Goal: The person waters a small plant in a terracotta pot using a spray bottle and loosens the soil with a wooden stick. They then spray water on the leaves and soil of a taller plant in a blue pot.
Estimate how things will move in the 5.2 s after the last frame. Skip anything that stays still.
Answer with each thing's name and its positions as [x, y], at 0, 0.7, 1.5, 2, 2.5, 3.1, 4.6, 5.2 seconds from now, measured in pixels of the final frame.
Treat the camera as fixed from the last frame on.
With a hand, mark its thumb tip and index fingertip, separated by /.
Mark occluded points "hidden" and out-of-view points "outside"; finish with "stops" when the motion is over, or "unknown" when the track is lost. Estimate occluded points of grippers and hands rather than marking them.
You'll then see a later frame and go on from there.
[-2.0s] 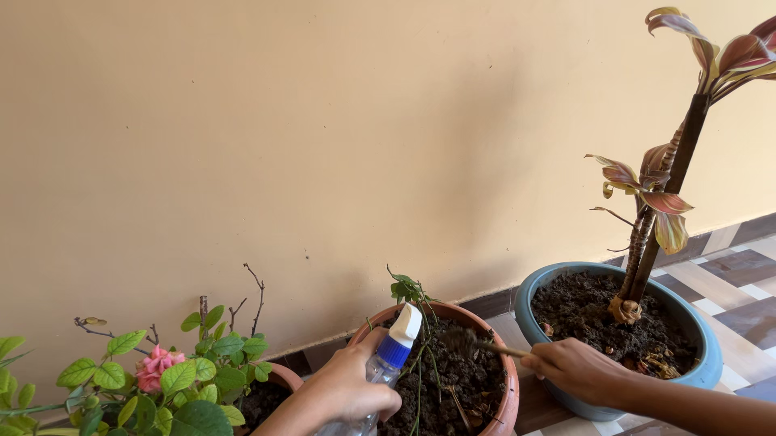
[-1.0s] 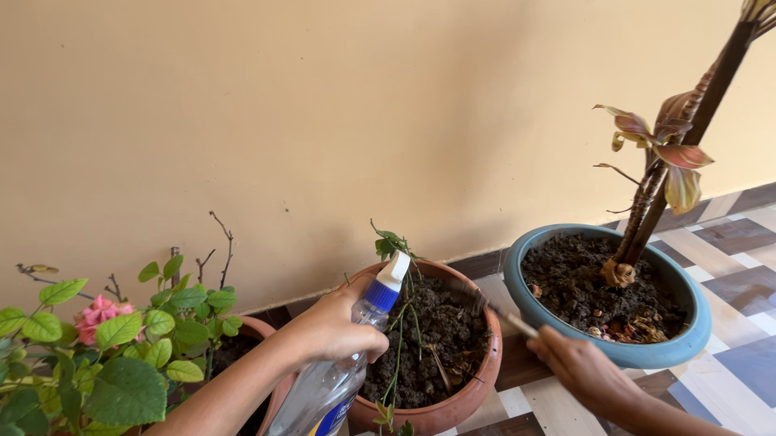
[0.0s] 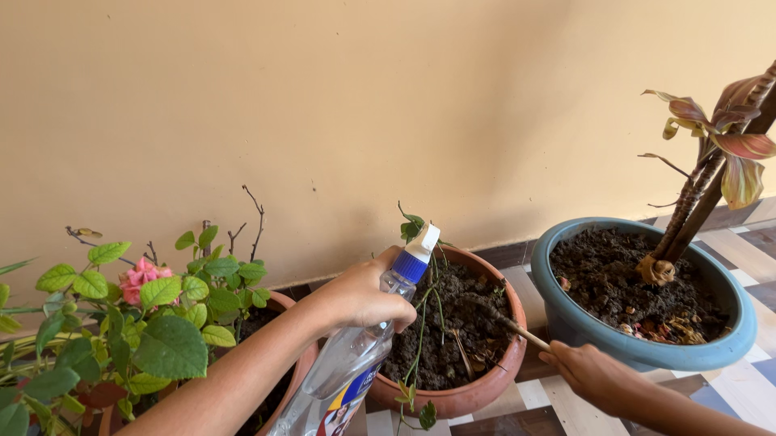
small trowel with wooden handle: [515, 328] [536, 335] [527, 321] [539, 307] [529, 244] [519, 263] [529, 297] [547, 288]
left hand: [401, 326]/[410, 273] [403, 328]/[409, 280] [395, 316]/[399, 271] [392, 316]/[400, 270] [397, 315]/[399, 271] [394, 316]/[399, 274] [390, 324]/[404, 247] [397, 321]/[401, 256]
right hand: [542, 357]/[560, 372] [547, 341]/[558, 357] [552, 355]/[567, 357] [544, 335]/[555, 324] [562, 291]/[570, 302] [537, 288]/[548, 295] [571, 305]/[569, 284] [577, 302]/[566, 303]

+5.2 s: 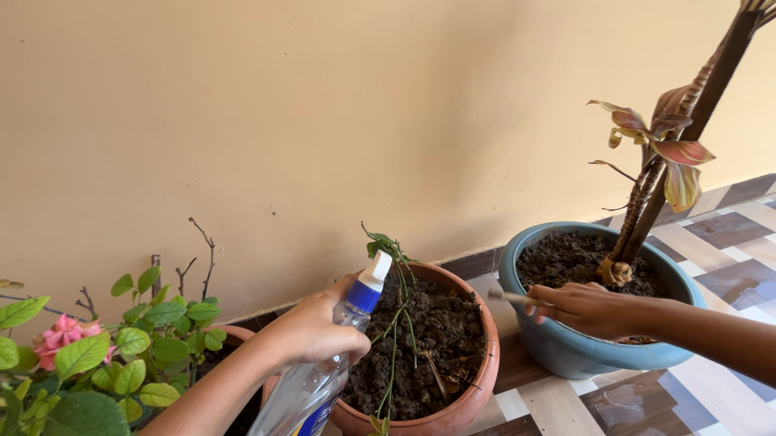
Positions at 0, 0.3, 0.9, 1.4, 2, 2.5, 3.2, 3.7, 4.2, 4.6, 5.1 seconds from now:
small trowel with wooden handle: [512, 298] [536, 311] [528, 312] [522, 318] [517, 314] [498, 314] [491, 303] [468, 283] [474, 272] [462, 270] [461, 278]
left hand: [359, 350]/[362, 279] [360, 350]/[363, 285] [362, 350]/[362, 275] [369, 348]/[370, 276] [364, 352]/[368, 271] [365, 356]/[370, 272] [361, 354]/[374, 264] [359, 355]/[370, 264] [347, 361]/[360, 278] [352, 358]/[354, 274] [347, 360]/[356, 286]
right hand: [541, 311]/[531, 312] [547, 321]/[534, 322] [540, 322]/[519, 313] [553, 327]/[558, 341] [544, 322]/[550, 332] [527, 325]/[538, 328] [522, 312]/[527, 316] [492, 289]/[500, 293] [499, 275]/[506, 281] [482, 270]/[488, 271] [481, 283]/[482, 280]

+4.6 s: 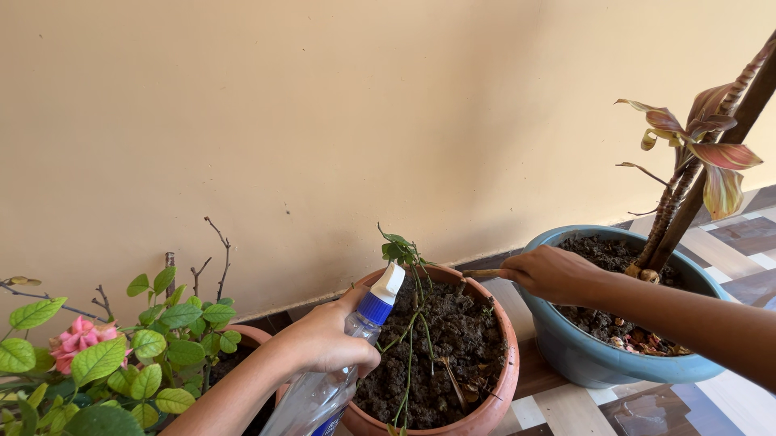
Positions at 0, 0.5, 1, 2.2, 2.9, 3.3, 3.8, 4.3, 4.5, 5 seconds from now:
clear spray bottle with white and blue nozzle: [330, 383] [327, 384] [325, 387] [324, 388] [327, 390] [327, 395] [339, 402] [306, 420] [293, 428] outside
small trowel with wooden handle: [480, 274] [479, 281] [470, 285] [463, 296] [464, 298] [500, 299] [505, 296] [485, 311] [467, 323] [466, 337]
left hand: [368, 366]/[370, 277] [363, 368]/[371, 289] [357, 372]/[369, 298] [358, 372]/[370, 311] [360, 374]/[371, 310] [363, 384]/[374, 310] [379, 395]/[391, 330] [351, 415]/[364, 354] [335, 422]/[350, 363] outside/[333, 375]
right hand: [501, 274]/[507, 275] [501, 287]/[501, 284] [493, 293]/[496, 290] [484, 306]/[499, 306] [488, 310]/[498, 306] [523, 310]/[542, 314] [533, 305]/[548, 300] [506, 318]/[521, 324] [488, 332]/[499, 333] [493, 342]/[492, 330]

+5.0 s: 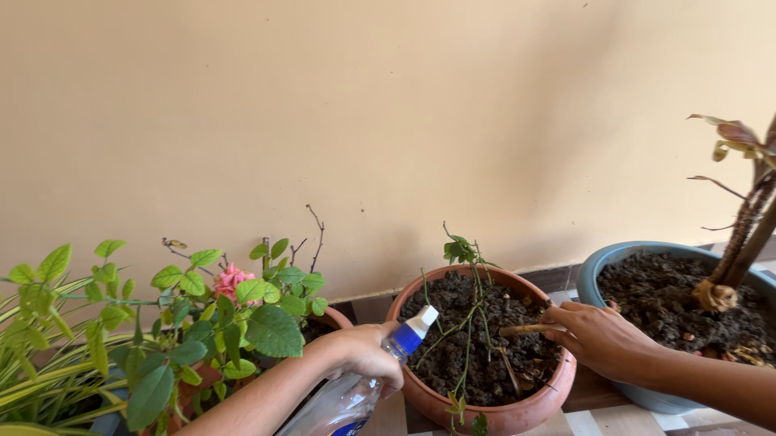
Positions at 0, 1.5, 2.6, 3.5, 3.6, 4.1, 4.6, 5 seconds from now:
clear spray bottle with white and blue nozzle: [348, 394] [398, 384] [401, 371] [411, 372] [414, 372] [402, 369] [397, 381] [400, 382]
small trowel with wooden handle: [521, 329] [570, 301] [523, 280] stops
left hand: [388, 391]/[401, 346] [440, 385]/[450, 339] [433, 376]/[441, 339] stops
right hand: [547, 335]/[546, 326] [587, 312]/[575, 297] [527, 280]/[524, 275] [552, 285]/[533, 254] [565, 290]/[549, 262] [577, 308]/[568, 287] [554, 310]/[548, 298] [532, 291]/[560, 291]

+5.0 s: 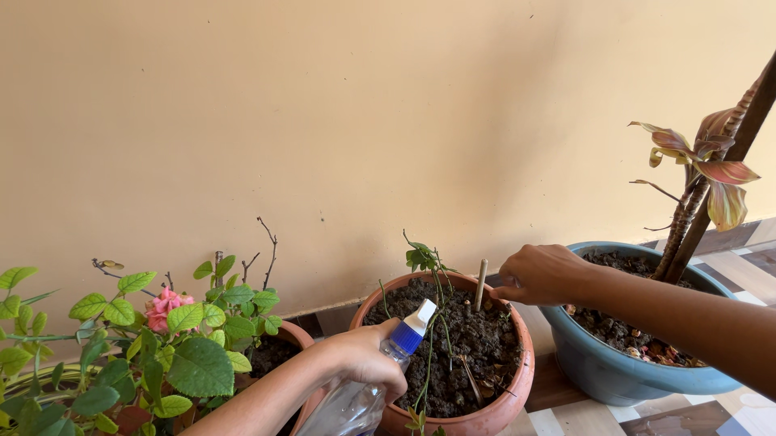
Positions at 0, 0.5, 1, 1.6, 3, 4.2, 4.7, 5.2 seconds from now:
clear spray bottle with white and blue nozzle: [358, 400] [385, 387] [507, 398] [562, 413] [616, 372] [561, 380] [538, 384] [516, 384]
left hand: [393, 396]/[406, 346] [426, 375]/[423, 314] [543, 386]/[530, 353] [552, 426]/[460, 305] [408, 343]/[398, 310] [372, 307]/[380, 288] [357, 319]/[371, 313] [343, 329]/[360, 323]
right hand: [493, 296]/[521, 294] [463, 343]/[448, 317] [489, 313]/[482, 329] [525, 338]/[530, 359] [555, 331]/[562, 332] [502, 355]/[503, 345] [488, 369]/[491, 356] [458, 359]/[465, 351]

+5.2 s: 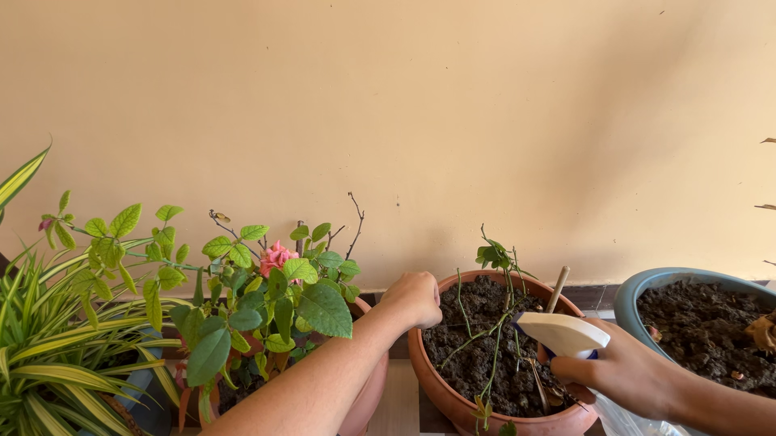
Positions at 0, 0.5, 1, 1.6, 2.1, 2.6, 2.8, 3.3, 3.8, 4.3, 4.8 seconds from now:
clear spray bottle with white and blue nozzle: [612, 406] [604, 399] [607, 409] outside outside outside outside outside outside [741, 375] [735, 429]
left hand: [418, 317]/[433, 314] [423, 313]/[426, 317] [421, 312]/[429, 318] [443, 326]/[435, 320] [475, 359]/[469, 359] [530, 365]/[515, 363] [545, 368]/[530, 366] [553, 353]/[539, 353] outside outside/[716, 352] outside
right hand: [548, 367]/[554, 360] [538, 368]/[541, 356] [542, 370]/[541, 364] [601, 402]/[605, 399] [642, 400]/[647, 403] [704, 405]/[713, 417] [735, 413]/[743, 429] [764, 431]/outside [723, 350]/[718, 368] [685, 316]/[662, 268] [687, 401]/[648, 324]

